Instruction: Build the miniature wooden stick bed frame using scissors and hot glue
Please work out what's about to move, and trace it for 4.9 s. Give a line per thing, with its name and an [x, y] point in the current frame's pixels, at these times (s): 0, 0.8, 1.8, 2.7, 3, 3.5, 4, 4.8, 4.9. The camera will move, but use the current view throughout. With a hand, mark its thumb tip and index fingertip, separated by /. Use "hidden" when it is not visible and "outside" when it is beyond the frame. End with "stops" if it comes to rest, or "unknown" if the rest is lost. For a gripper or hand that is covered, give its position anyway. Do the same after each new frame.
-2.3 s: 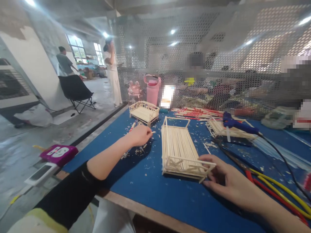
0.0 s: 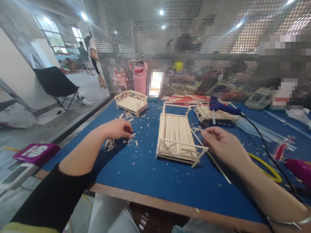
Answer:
wooden stick bed frame with crossed braces: [177, 136] [177, 136] [177, 136] [177, 136] [177, 136] [177, 136] [177, 136] [179, 125] [179, 125]
short wooden stick piece: [201, 131] [201, 130] hidden [211, 172] [208, 164] [211, 164] stops
short wooden stick piece: [133, 135] [132, 120] hidden hidden hidden [205, 185] [205, 192] [190, 125] [187, 125]
left hand: [132, 135]/[130, 135] [130, 124]/[130, 124] [188, 204]/[212, 182] [180, 177]/[188, 175] [171, 173]/[178, 168] [205, 196]/[207, 201] [197, 194]/[196, 192] [162, 138]/[156, 139] [162, 138]/[156, 139]
right hand: [198, 132]/[202, 137] [201, 135]/[204, 135] [201, 208]/[194, 213] [208, 176]/[211, 180] [210, 164]/[208, 168] [205, 188]/[202, 192] [207, 191]/[207, 196] [188, 122]/[190, 124] [185, 124]/[188, 126]

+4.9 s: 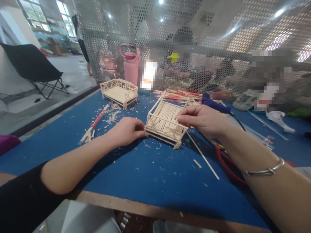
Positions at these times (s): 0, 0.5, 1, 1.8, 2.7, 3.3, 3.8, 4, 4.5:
short wooden stick piece: [176, 121] [173, 122] [170, 122] [170, 124] hidden hidden hidden hidden hidden
left hand: [148, 134]/[143, 135] [149, 135]/[143, 136] [148, 134]/[142, 135] [148, 134]/[142, 135] [149, 134]/[143, 136] [161, 129]/[176, 100] [153, 118]/[164, 100] [142, 92]/[153, 101] [169, 126]/[169, 105]
right hand: [174, 120]/[177, 122] [172, 123]/[175, 125] [171, 123]/[169, 126] [171, 125]/[169, 127] [177, 118]/[173, 117] [181, 143]/[180, 127] [173, 146]/[179, 131] [175, 144]/[178, 133] [176, 138]/[180, 124]

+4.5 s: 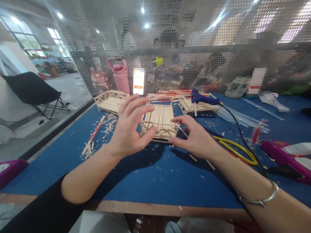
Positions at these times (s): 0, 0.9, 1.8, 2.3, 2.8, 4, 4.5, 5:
blue hot glue gun: [204, 98] [204, 98] [204, 98] [204, 98] hidden [206, 155] [201, 151] [210, 153]
left hand: [158, 128]/[154, 109] [147, 121]/[155, 110] [150, 123]/[155, 113] [149, 121]/[153, 112] [150, 126]/[153, 114] [143, 113]/[148, 109] [144, 113]/[147, 107] [150, 120]/[147, 108]
right hand: [169, 138]/[171, 124] [168, 129]/[171, 125] [195, 123]/[193, 113] [221, 105]/[218, 97] unknown

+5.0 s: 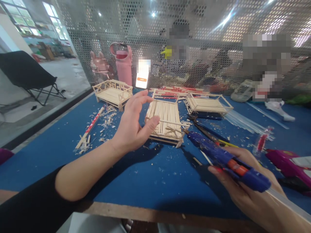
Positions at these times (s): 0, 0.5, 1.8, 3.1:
blue hot glue gun: [228, 162] hidden [219, 105] [219, 105]
short wooden stick piece: [197, 161] [197, 161] [184, 133] [194, 135]
left hand: [156, 116]/[154, 102] [153, 117]/[157, 106] [157, 129]/[160, 107] [141, 136]/[136, 123]

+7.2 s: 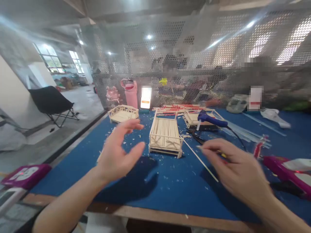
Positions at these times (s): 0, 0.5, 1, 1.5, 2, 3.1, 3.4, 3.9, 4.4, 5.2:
short wooden stick piece: [200, 147] [179, 140] [177, 141] [177, 141] [177, 141] [177, 141] [176, 141] [177, 141] [176, 141] hidden
left hand: [148, 140]/[148, 121] [170, 147]/[180, 121] [172, 143]/[182, 120] [170, 140]/[181, 120] [171, 139]/[181, 120] [166, 141]/[174, 117] [169, 138]/[177, 119] [170, 136]/[178, 117] [171, 137]/[181, 120] [139, 121]/[144, 120]
right hand: [200, 150]/[198, 152] [183, 138]/[185, 145] [181, 140]/[187, 148] [181, 139]/[188, 148] [182, 140]/[184, 146] [179, 140]/[182, 130] [178, 142]/[182, 130] [179, 140]/[183, 129] [178, 141]/[181, 128] [196, 133]/[192, 125]

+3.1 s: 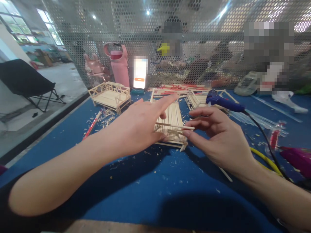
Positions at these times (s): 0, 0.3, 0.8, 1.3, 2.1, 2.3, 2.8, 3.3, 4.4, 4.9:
left hand: [165, 132]/[180, 96] [169, 128]/[182, 100] [172, 125]/[185, 96] [174, 126]/[191, 101] [124, 103]/[133, 102] [132, 133]/[136, 129] [142, 140]/[144, 129] [166, 121]/[172, 111] [164, 137]/[173, 120] [164, 138]/[173, 117]
right hand: [184, 131]/[189, 116] [183, 133]/[189, 116] [185, 130]/[191, 114] [183, 132]/[189, 114] [209, 121]/[203, 109] [197, 127]/[187, 123] [199, 136]/[181, 124] [178, 142]/[177, 130] [180, 136]/[182, 138] [181, 133]/[182, 121]

